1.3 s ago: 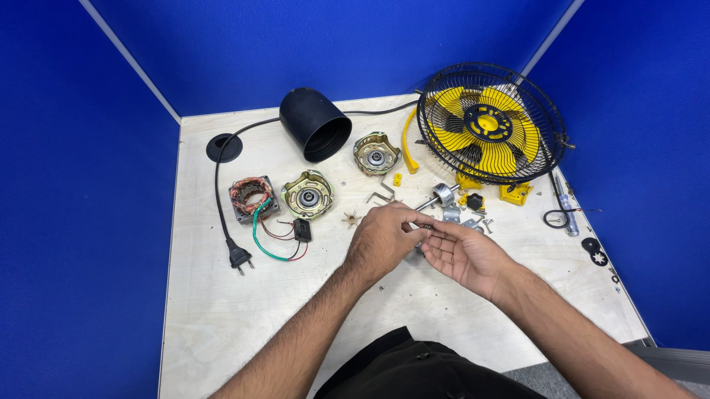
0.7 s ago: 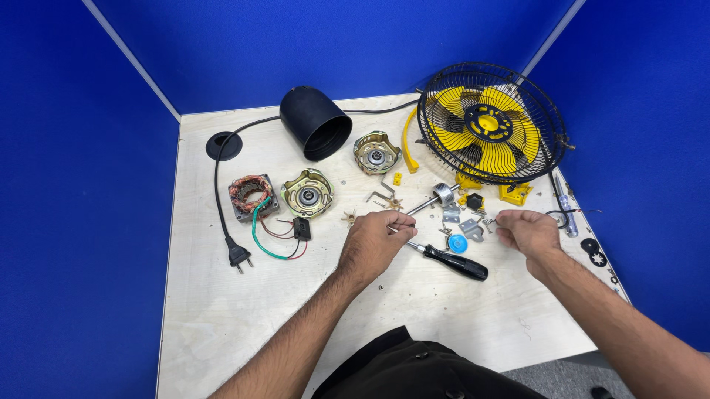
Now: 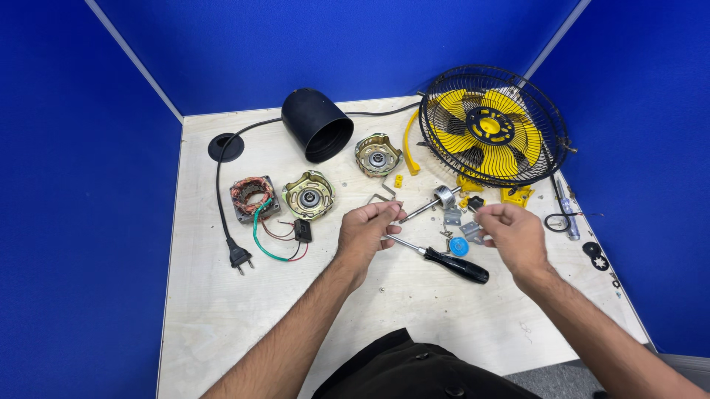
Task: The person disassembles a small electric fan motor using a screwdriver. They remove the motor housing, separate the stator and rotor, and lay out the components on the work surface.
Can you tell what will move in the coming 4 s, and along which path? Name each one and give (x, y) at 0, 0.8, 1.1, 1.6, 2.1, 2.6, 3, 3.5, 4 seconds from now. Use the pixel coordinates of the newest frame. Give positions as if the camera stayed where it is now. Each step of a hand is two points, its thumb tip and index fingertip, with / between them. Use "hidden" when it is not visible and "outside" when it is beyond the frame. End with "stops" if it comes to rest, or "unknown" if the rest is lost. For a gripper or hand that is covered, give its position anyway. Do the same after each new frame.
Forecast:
small metal screw: hidden (417, 202) (419, 212) (489, 226) (486, 223) (483, 219) (486, 225) hidden hidden
left hand: (396, 210)/(402, 209) (412, 207)/(412, 200) (413, 211)/(415, 205) (394, 220)/(395, 217) (391, 219)/(394, 217) (406, 227)/(404, 220) (442, 223)/(433, 204) (388, 215)/(382, 192) (300, 228)/(292, 222)
right hand: (481, 217)/(478, 215) (424, 209)/(424, 206) (430, 213)/(422, 217) (493, 227)/(492, 226) (484, 227)/(486, 225) (491, 222)/(493, 221) (490, 232)/(491, 220) (436, 233)/(453, 181) (669, 110)/(580, 89)

